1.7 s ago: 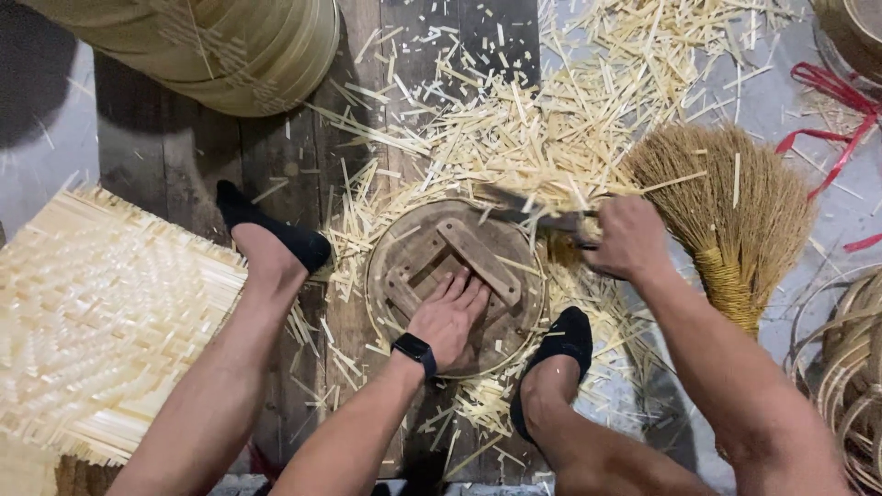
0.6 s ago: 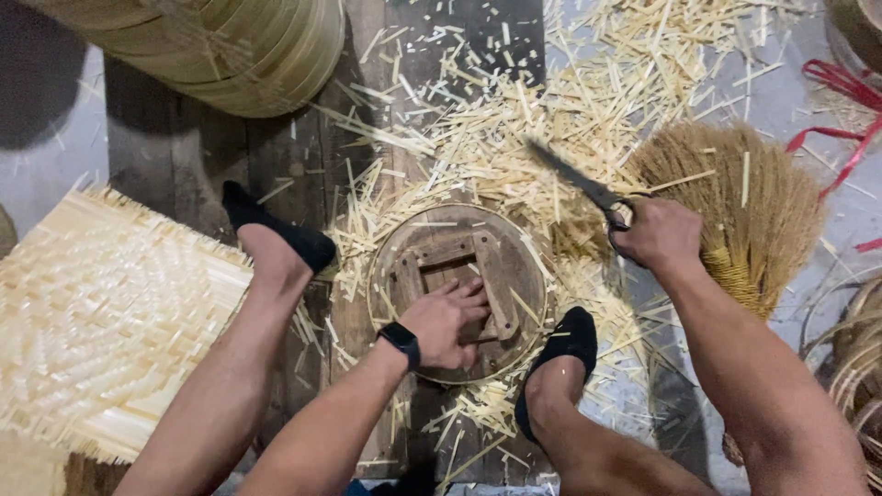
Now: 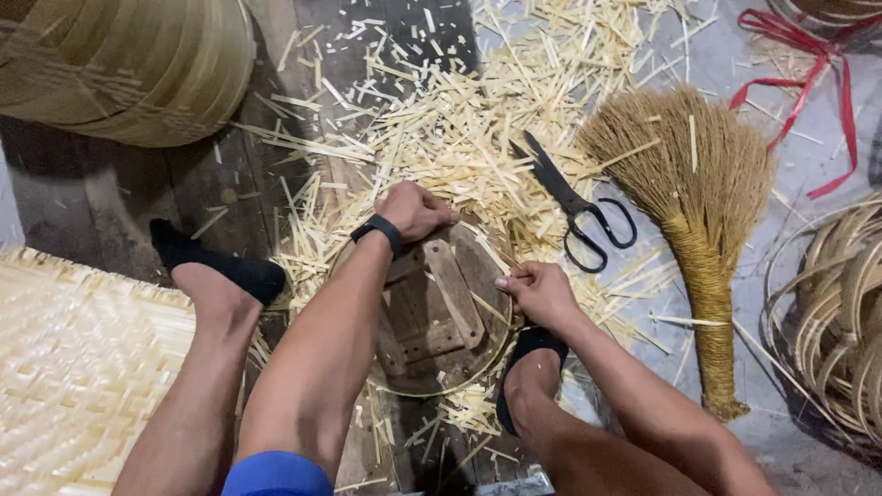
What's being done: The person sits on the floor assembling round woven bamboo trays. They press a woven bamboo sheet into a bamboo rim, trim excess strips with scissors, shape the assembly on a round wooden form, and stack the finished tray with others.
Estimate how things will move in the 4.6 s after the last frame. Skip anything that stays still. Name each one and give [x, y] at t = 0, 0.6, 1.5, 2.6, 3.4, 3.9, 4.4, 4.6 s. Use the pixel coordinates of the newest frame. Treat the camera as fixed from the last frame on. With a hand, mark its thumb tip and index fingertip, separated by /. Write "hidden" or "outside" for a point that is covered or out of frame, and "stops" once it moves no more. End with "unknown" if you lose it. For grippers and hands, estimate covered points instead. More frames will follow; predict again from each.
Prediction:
round wooden form: [427, 303] [419, 296] [427, 264] [445, 281] [408, 281] stops
round woven bamboo tray: [427, 306] [419, 298] [425, 267] [404, 269] [398, 265] [423, 219] outside outside
left hand: [460, 219]/[445, 217] [352, 229]/[345, 236] [350, 300]/[338, 301] [361, 354]/[337, 299] [299, 213]/[295, 221] [397, 329]/[420, 307] outside outside
right hand: [499, 282]/[510, 284] [515, 219]/[513, 215] [510, 272]/[515, 266] [510, 239]/[450, 232] [525, 299]/[497, 300] [537, 304]/[516, 308] [539, 305]/[521, 312] [540, 306]/[523, 312]

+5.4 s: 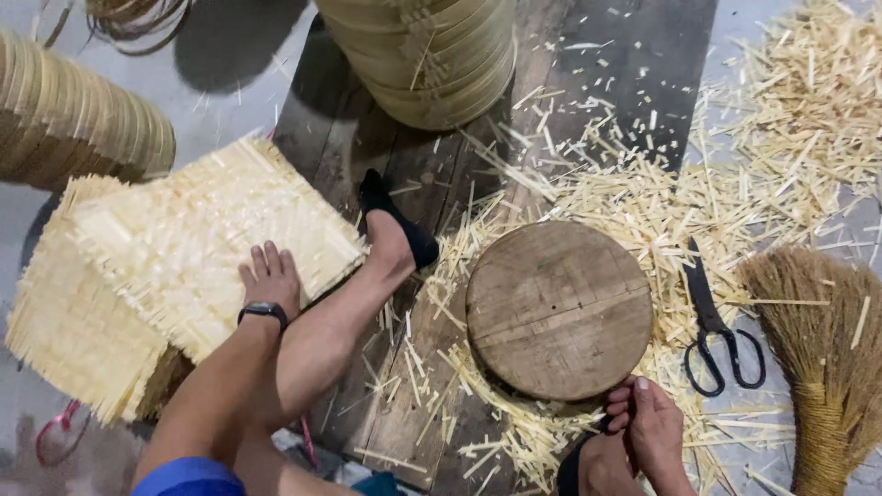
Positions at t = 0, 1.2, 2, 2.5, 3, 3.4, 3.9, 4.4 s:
square woven bamboo sheet: [220, 245] [207, 233] [391, 206] [391, 207] [592, 307] [583, 307] [633, 305] [584, 302]
square woven bamboo sheet: hidden hidden [247, 241] [297, 256] stops
left hand: [290, 281]/[279, 246] [278, 273]/[269, 276] [436, 321]/[422, 255] [372, 269]/[377, 235] [578, 437]/[617, 396] [475, 286]/[458, 276] [567, 368]/[562, 361] [483, 294]/[463, 281]
right hand: [641, 380]/[618, 384] [643, 380]/[625, 386] [687, 362]/[655, 361] [685, 374]/[659, 373] [697, 344]/[654, 336] [639, 338]/[661, 341] [568, 352]/[578, 311] [582, 352]/[593, 306]

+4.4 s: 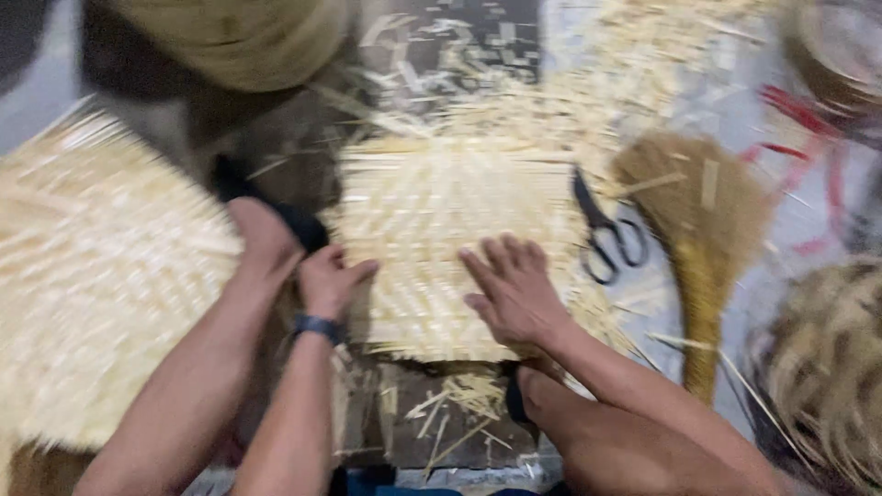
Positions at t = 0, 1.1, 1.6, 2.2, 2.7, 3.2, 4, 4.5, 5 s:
square woven bamboo sheet: [455, 248] [445, 231] [456, 235] [454, 247] [460, 258] [466, 264] [477, 263] stops
bunch of bamboo hoops: hidden outside outside outside [873, 183] [799, 196] [798, 208] stops
single bamboo rim hoop: hidden hidden hidden hidden hidden hidden [553, 240] [565, 439] [555, 293]
left hand: [374, 264]/[350, 257] [391, 251]/[373, 247] [388, 254]/[377, 259] [380, 265]/[363, 263] [387, 270]/[365, 273] [393, 269]/[370, 268] [385, 137]/[433, 149] [449, 221]/[471, 304] [400, 216]/[433, 247]

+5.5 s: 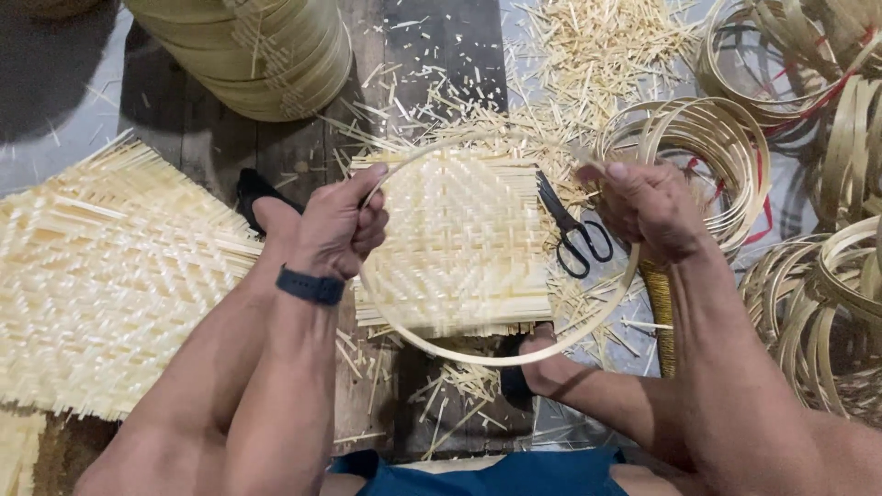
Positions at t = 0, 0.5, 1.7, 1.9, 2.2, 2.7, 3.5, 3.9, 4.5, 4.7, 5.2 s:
square woven bamboo sheet: [452, 242] [452, 242] [452, 242] [452, 242] [452, 242] [452, 242] [465, 227] [460, 236] [430, 252] [427, 256] [412, 203]
single bamboo rim hoop: [499, 245] [490, 251] [425, 245] [422, 246] [425, 243] [430, 254] [446, 250] [447, 257] [427, 265] [426, 266] [412, 207]
left hand: [375, 162]/[374, 197] [368, 179]/[364, 212] [334, 250]/[327, 244] [334, 250]/[327, 244] [340, 255]/[334, 251] [354, 263]/[348, 262] [437, 169]/[435, 160] [430, 173]/[436, 165] [403, 167]/[394, 186] [369, 184]/[364, 205] [308, 178]/[309, 203]
right hand: [608, 167]/[581, 184] [600, 162]/[618, 198] [505, 235]/[511, 220] [501, 234]/[510, 222] [503, 231]/[512, 225] [514, 236]/[520, 232] [417, 333]/[416, 274] [442, 240]/[439, 224] [464, 171]/[450, 173] [475, 170]/[455, 175] [551, 159]/[553, 158]

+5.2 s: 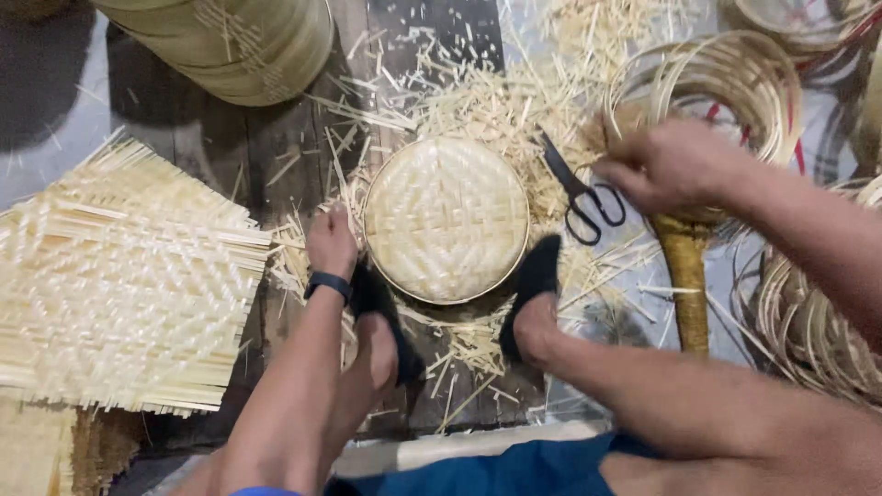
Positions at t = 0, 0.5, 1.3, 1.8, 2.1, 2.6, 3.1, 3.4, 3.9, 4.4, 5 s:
black scissors: [575, 189] [575, 189] [607, 209] [632, 263] [581, 245] [612, 242] [594, 223] [581, 215] [596, 210] [592, 207] [580, 207]
round wooden form: hidden hidden [470, 279] [467, 302] [426, 319] [458, 275] [456, 268] [458, 271] [470, 273] [467, 268] [471, 274]
square woven bamboo sheet: [446, 218] [450, 272] [470, 278] [468, 302] [424, 323] [456, 274] [454, 270] [456, 273] [465, 274] [465, 267] [469, 276]
single bamboo rim hoop: [446, 222] [450, 275] [468, 282] [465, 304] [424, 320] [456, 276] [454, 270] [456, 273] [468, 274] [465, 270] [469, 276]
left hand: [338, 206]/[343, 227] [343, 265]/[370, 261] [452, 209]/[436, 184] [444, 243]/[428, 230] [376, 282]/[361, 272] [502, 242]/[428, 233] [495, 234]/[426, 228] [504, 244]/[435, 226] [522, 267]/[462, 221] [517, 299]/[489, 228] [514, 252]/[446, 250]
right hand: [594, 179]/[598, 172] [551, 237]/[526, 246] [602, 270]/[627, 242] [603, 316]/[621, 320] [576, 278]/[577, 273] [583, 294]/[611, 291] [578, 272]/[596, 272] [570, 259]/[593, 260] [591, 255]/[606, 253] [596, 245]/[608, 244] [581, 263]/[604, 246]

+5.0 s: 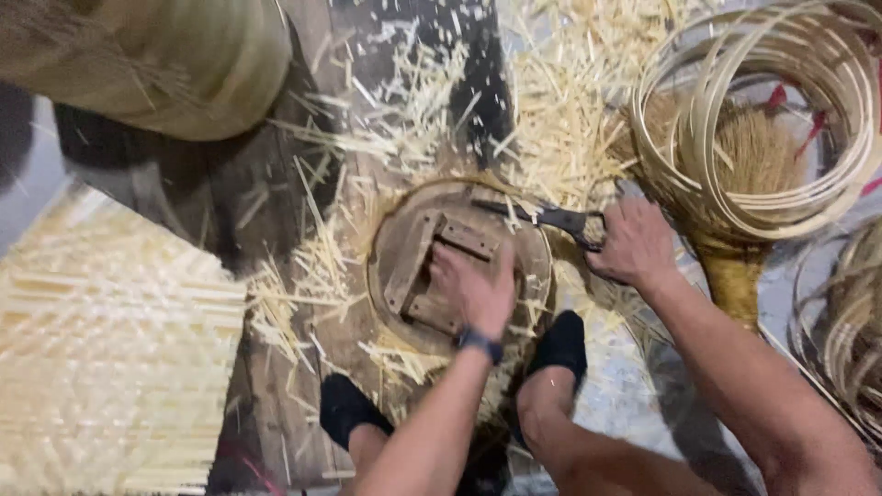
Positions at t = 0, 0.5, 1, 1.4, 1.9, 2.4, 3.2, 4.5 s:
black scissors: [562, 219] [573, 229] [575, 220] [579, 211] [573, 218] [561, 225] [569, 240] [537, 215]
round wooden form: [459, 266] [455, 261] [456, 267] [455, 261] [452, 272] [450, 281] [445, 280] [440, 276]
square woven bamboo sheet: [459, 266] [455, 261] [456, 265] [455, 260] [452, 272] [450, 281] [445, 280] [440, 276]
single bamboo rim hoop: [459, 266] [455, 261] [456, 267] [455, 261] [452, 272] [450, 281] [445, 280] [440, 276]
left hand: [507, 241]/[432, 238] [509, 228]/[435, 234] [524, 272]/[458, 235] [519, 303]/[470, 241] [495, 328]/[476, 256] [464, 348]/[480, 280] [514, 273]/[443, 230] [484, 335]/[484, 254]
right hand: [589, 247]/[616, 227] [587, 251]/[615, 254] [594, 240]/[619, 231] [603, 246]/[628, 229] [600, 233]/[623, 226] [587, 241]/[610, 220] [595, 265]/[610, 260] [563, 235]/[595, 225]

